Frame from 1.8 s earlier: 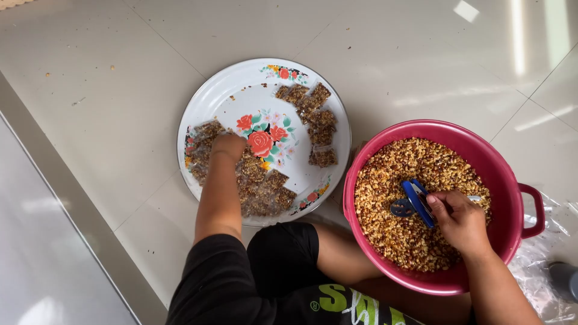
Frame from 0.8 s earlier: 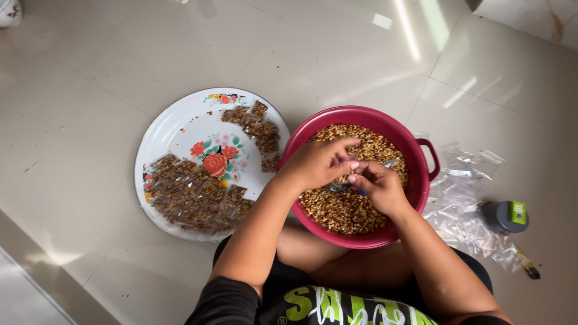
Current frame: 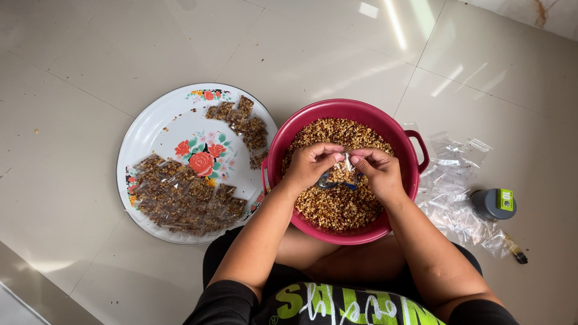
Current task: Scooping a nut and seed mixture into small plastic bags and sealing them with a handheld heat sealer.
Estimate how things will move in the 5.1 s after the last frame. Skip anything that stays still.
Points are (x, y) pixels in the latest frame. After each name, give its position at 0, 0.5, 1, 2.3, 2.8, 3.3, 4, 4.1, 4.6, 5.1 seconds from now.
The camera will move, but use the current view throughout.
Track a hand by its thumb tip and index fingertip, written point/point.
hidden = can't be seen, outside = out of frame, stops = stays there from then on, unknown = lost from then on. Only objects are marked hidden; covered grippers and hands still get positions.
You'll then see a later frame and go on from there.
blue handheld heat sealer: (349, 186) (349, 186) (349, 186) (349, 186) (349, 173) (350, 150) (368, 145) stops
left hand: (339, 156)/(342, 152) (334, 160)/(339, 157) (341, 163)/(340, 150) (337, 154)/(338, 153) (333, 152)/(337, 144) (334, 156)/(334, 150) (341, 162)/(342, 155) (341, 162)/(342, 156) (346, 151)/(342, 143) (351, 165)/(351, 158)
right hand: (353, 158)/(352, 152) (355, 161)/(355, 157) (354, 163)/(353, 158) (351, 159)/(358, 162) (344, 179)/(353, 155) (352, 154)/(358, 146) (361, 147)/(366, 148) (360, 147)/(367, 148) (358, 147)/(368, 146) (354, 150)/(364, 148)

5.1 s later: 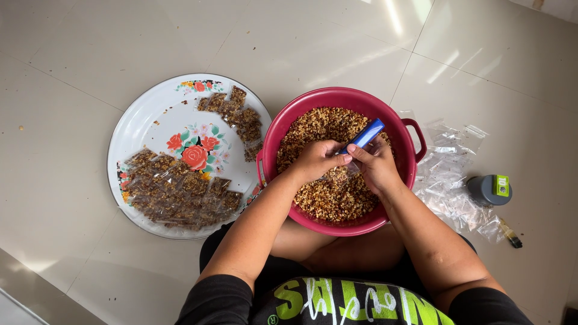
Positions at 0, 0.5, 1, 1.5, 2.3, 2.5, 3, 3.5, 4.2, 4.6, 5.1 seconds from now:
blue handheld heat sealer: (363, 137) (365, 139) (366, 139) (366, 138) (367, 137) (367, 136) (377, 131) (378, 131) (370, 132) stops
small clear bag of nut mix: (340, 172) (340, 175) (340, 174) (340, 174) (341, 173) (342, 171) (343, 160) (347, 150) (340, 148) stops
right hand: (351, 142)/(361, 140) (350, 148)/(361, 144) (350, 148)/(362, 143) (350, 147)/(362, 143) (349, 146)/(364, 140) (353, 143)/(366, 138) (374, 128)/(374, 132) (374, 131)/(375, 131) (359, 138)/(368, 133) (355, 142)/(366, 134) (355, 144)/(368, 135)

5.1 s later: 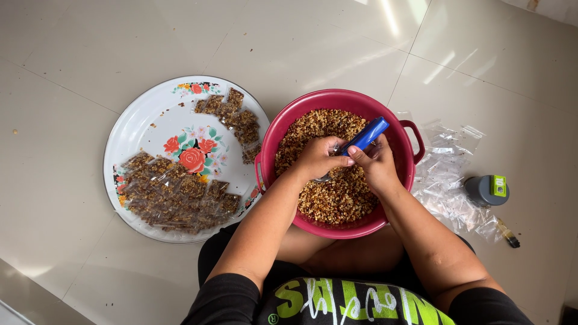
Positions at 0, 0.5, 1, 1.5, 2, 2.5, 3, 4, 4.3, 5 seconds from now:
blue handheld heat sealer: (366, 136) (367, 137) (367, 138) (367, 138) (367, 137) (368, 137) (380, 132) (369, 137) stops
right hand: (354, 146)/(366, 137) (353, 146)/(365, 137) (354, 147)/(366, 137) (354, 147)/(366, 138) (354, 147)/(368, 138) (356, 145)/(368, 138) (373, 130)/(376, 132) (356, 144)/(364, 136) (354, 148)/(363, 138) (353, 149)/(363, 140)

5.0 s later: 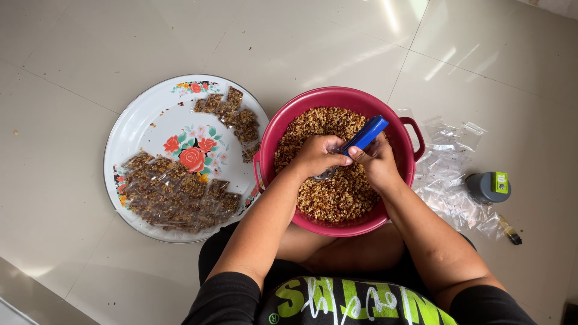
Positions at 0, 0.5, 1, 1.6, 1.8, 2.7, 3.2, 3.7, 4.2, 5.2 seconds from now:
blue handheld heat sealer: (366, 135) (365, 134) (365, 134) (365, 134) (365, 134) (368, 132) (383, 126) (361, 138) (359, 136) (356, 131)
small clear bag of nut mix: (335, 149) (335, 149) (335, 149) (335, 149) (335, 148) (335, 148) (333, 141) (334, 134) (342, 137) (350, 143)
left hand: (350, 164)/(349, 151) (351, 164)/(350, 150) (351, 163)/(350, 150) (351, 164)/(350, 150) (351, 164)/(350, 150) (353, 158)/(352, 145) (335, 151)/(339, 136) (337, 144)/(334, 125) (343, 150)/(341, 132) (345, 147)/(343, 150)
right hand: (352, 147)/(362, 137) (352, 146)/(362, 137) (353, 145)/(363, 135) (353, 145)/(363, 135) (353, 145)/(363, 135) (352, 141)/(361, 135) (369, 131)/(380, 123) (359, 155)/(379, 135) (346, 148)/(354, 141) (351, 147)/(354, 146)

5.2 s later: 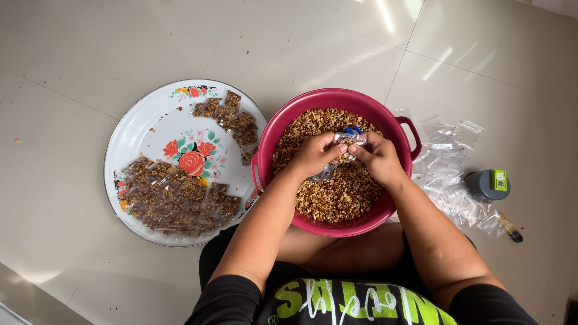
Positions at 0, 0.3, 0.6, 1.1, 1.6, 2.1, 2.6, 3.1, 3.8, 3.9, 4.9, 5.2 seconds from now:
blue handheld heat sealer: (353, 131) (353, 131) (353, 131) (353, 131) (353, 131) (353, 131) (353, 131) (353, 131) hidden hidden (360, 156) (359, 152)
small clear bag of nut mix: (349, 144) (348, 145) (348, 144) (348, 145) (353, 138) (342, 137) (346, 144) (350, 145) (352, 140) (352, 140) (268, 146) (213, 137)
left hand: (343, 148)/(342, 151) (342, 145)/(339, 150) (346, 151)/(339, 151) (344, 148)/(343, 149) (339, 136)/(333, 127) (340, 146)/(340, 128) (343, 149)/(344, 142) (345, 150)/(345, 146) (347, 149)/(345, 144) (346, 151)/(345, 149) (272, 155)/(274, 147) (219, 146)/(215, 145)
right hand: (349, 148)/(353, 147) (347, 153)/(351, 147) (352, 145)/(352, 147) (353, 143)/(356, 149) (362, 135)/(361, 139) (346, 144)/(362, 132) (350, 152)/(354, 145) (356, 145)/(358, 147) (355, 146)/(360, 154) (356, 146)/(362, 153) (378, 149)/(374, 139) (372, 148)/(369, 139)

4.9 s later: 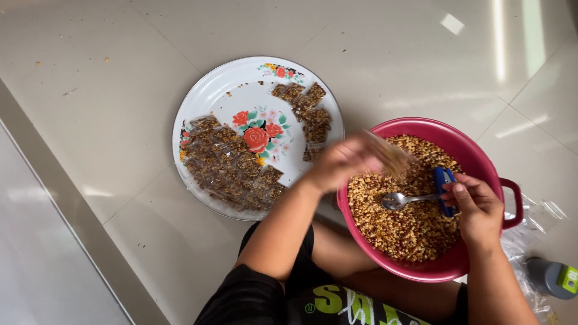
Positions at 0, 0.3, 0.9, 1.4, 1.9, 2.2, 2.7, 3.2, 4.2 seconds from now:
blue handheld heat sealer: (445, 190) (444, 187) (447, 189) (444, 187) (442, 186) (441, 185) (438, 181) (442, 184) (446, 176)
small clear bag of nut mix: (388, 155) (287, 119) (318, 142) stops
small clear bag of nut mix: (270, 176) (270, 176) (270, 176) (270, 176) (271, 172) (258, 158) (350, 156) (426, 187) (430, 188)
left hand: (379, 164)/(387, 157) (287, 130)/(283, 127) (314, 147)/(311, 142) (255, 155)/(262, 147) (258, 185)/(278, 171) (252, 163)/(251, 155) (338, 153)/(343, 145) (428, 182)/(432, 164) (422, 181)/(429, 178)
right hand: (459, 189)/(458, 177) (452, 185)/(450, 175) (454, 187)/(452, 176) (447, 185)/(447, 178) (443, 185)/(441, 179) (441, 183)/(440, 177) (437, 183)/(438, 176) (437, 183)/(438, 181) (445, 179)/(462, 169)

